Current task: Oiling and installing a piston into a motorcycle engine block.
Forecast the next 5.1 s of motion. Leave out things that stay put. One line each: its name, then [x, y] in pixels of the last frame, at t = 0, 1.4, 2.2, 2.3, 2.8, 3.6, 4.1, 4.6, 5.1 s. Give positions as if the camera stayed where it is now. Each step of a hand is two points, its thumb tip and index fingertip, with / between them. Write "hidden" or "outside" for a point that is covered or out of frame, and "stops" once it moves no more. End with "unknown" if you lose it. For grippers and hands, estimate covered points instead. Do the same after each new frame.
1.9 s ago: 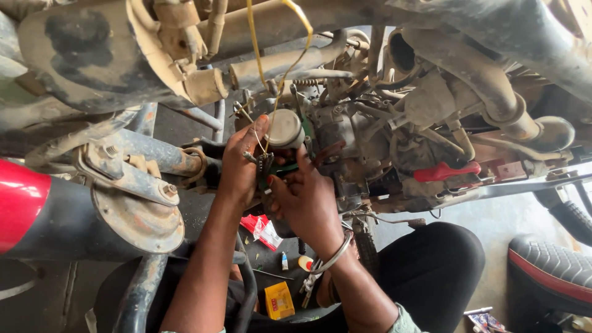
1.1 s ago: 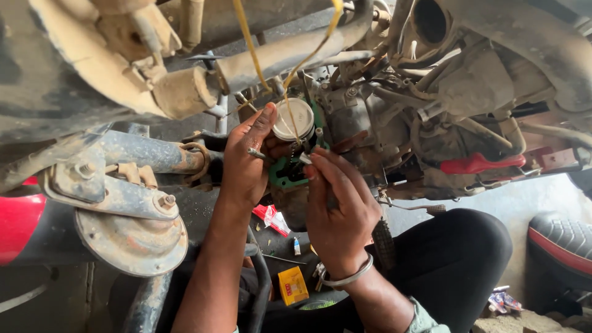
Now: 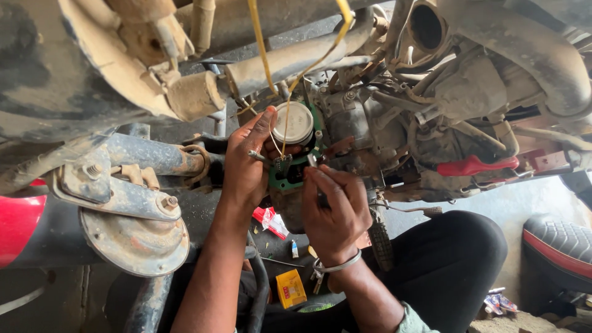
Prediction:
shiny steel piston pin: [312, 161] [300, 152] [306, 155] [304, 155] [302, 152] [301, 151] [299, 147] [297, 144] [302, 146]
left hand: [267, 112]/[289, 113] [271, 118]/[285, 109] [282, 120]/[295, 114] [282, 120]/[295, 113] [278, 118]/[291, 110] [276, 119]/[291, 114] [271, 114]/[284, 114] [268, 118]/[278, 125] [279, 111]/[288, 114]
right hand: [309, 172]/[311, 169] [309, 171]/[302, 153] [302, 171]/[321, 138] [298, 169]/[319, 140] [307, 166]/[321, 134] [305, 162]/[320, 136] [302, 163]/[309, 136] [302, 157]/[316, 123] [305, 161]/[313, 127]

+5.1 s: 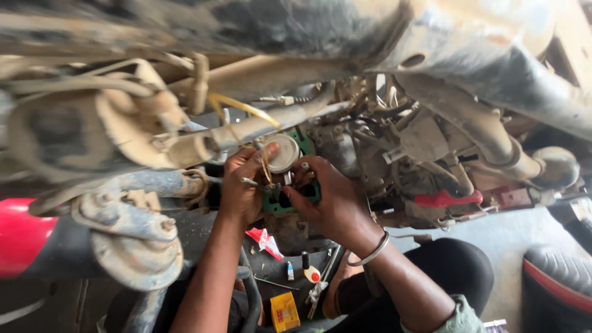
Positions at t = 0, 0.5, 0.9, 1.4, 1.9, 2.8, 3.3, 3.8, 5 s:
round metal piston: [281, 153] [277, 156] [275, 153] [279, 155] [278, 159] [278, 164] [280, 159] [275, 158] [274, 158]
left hand: [269, 148]/[278, 150] [268, 149]/[278, 143] [262, 148]/[272, 144] [261, 152]/[277, 155] [258, 156]/[271, 155] [259, 159]/[262, 152] [259, 157]/[269, 157] [258, 153]/[265, 146] [258, 150]/[266, 142]
right hand: [290, 192]/[298, 163] [288, 194]/[294, 171] [283, 187]/[295, 171] [284, 183]/[293, 168] [286, 184]/[304, 164] [278, 183]/[289, 167] [281, 178]/[293, 169] [280, 183]/[294, 175] [281, 192]/[292, 179]

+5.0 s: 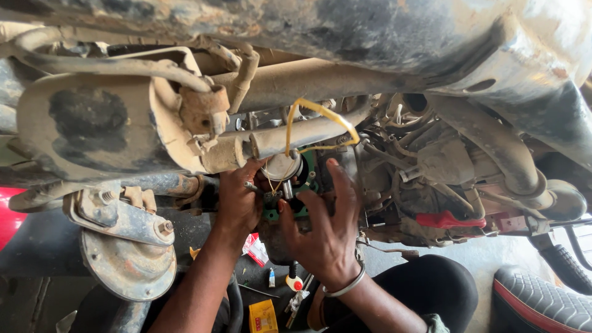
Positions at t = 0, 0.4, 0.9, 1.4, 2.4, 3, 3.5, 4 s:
left hand: [265, 155]/[273, 148] [265, 162]/[280, 162] [265, 162]/[280, 161] [267, 162]/[282, 158] [266, 163]/[280, 159] [267, 159]/[279, 153] stops
right hand: [289, 204]/[303, 192] [291, 208]/[318, 167] [293, 209]/[307, 179] [295, 200]/[307, 177] [300, 198]/[303, 183] [289, 197]/[297, 190] [292, 198]/[300, 184] [291, 203]/[298, 197]

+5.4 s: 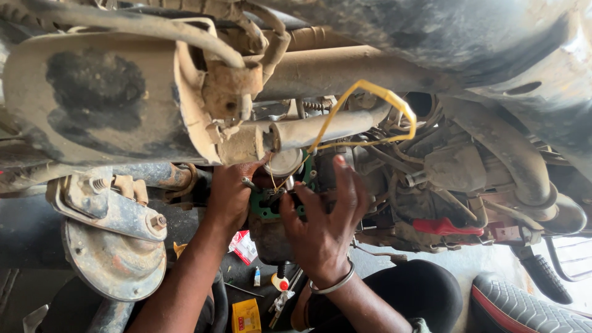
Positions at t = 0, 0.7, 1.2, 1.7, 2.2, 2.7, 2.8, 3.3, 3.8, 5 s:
left hand: [266, 162]/[273, 150] [267, 159]/[274, 147] [261, 152]/[273, 155] [262, 152]/[276, 153] [262, 159]/[275, 155] [265, 165]/[276, 152] [267, 167]/[276, 151] [265, 159]/[277, 151] [264, 154]/[277, 155] [261, 154]/[278, 164]

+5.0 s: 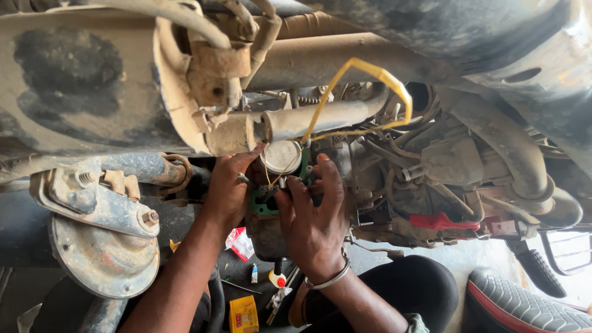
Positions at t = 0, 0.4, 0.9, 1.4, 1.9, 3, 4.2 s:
left hand: [258, 147]/[275, 157] [261, 155]/[273, 149] [267, 162]/[274, 147] [262, 164]/[275, 146] [263, 149]/[275, 146] [260, 162]/[270, 153] [261, 154]/[272, 150]
right hand: [281, 193]/[292, 180] [283, 191]/[291, 176] [281, 195]/[286, 181] [284, 188]/[310, 174] [281, 192]/[315, 152] [275, 194]/[288, 183] [278, 191]/[282, 182]

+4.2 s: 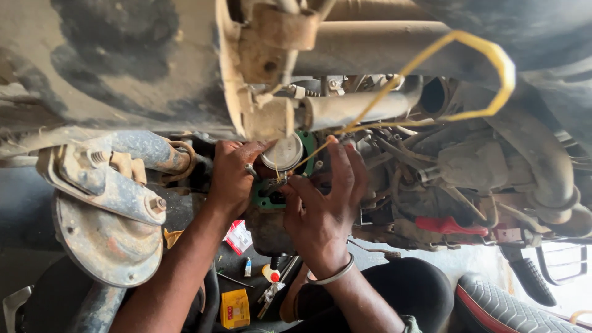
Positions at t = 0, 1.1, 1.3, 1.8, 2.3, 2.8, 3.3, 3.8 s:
round metal piston: [281, 152] [278, 171] [279, 162] [277, 170] [273, 166] [279, 161] [278, 155] [280, 153]
shiny steel piston pin: [283, 176] [274, 183] [281, 180] [274, 181] [270, 182] [275, 180] [279, 178] [281, 178]
left hand: [270, 148]/[280, 145] [249, 160]/[249, 142] [268, 157]/[276, 148] [255, 158]/[255, 138] [253, 170]/[249, 146] [254, 167]/[260, 147] [267, 156]/[275, 140] [265, 144]/[278, 134]
right hand: [288, 187]/[293, 178] [283, 194]/[298, 176] [285, 190]/[307, 146] [281, 191]/[292, 160] [276, 191]/[290, 164] [278, 189]/[303, 153] [277, 196]/[307, 144] [303, 201]/[299, 160]

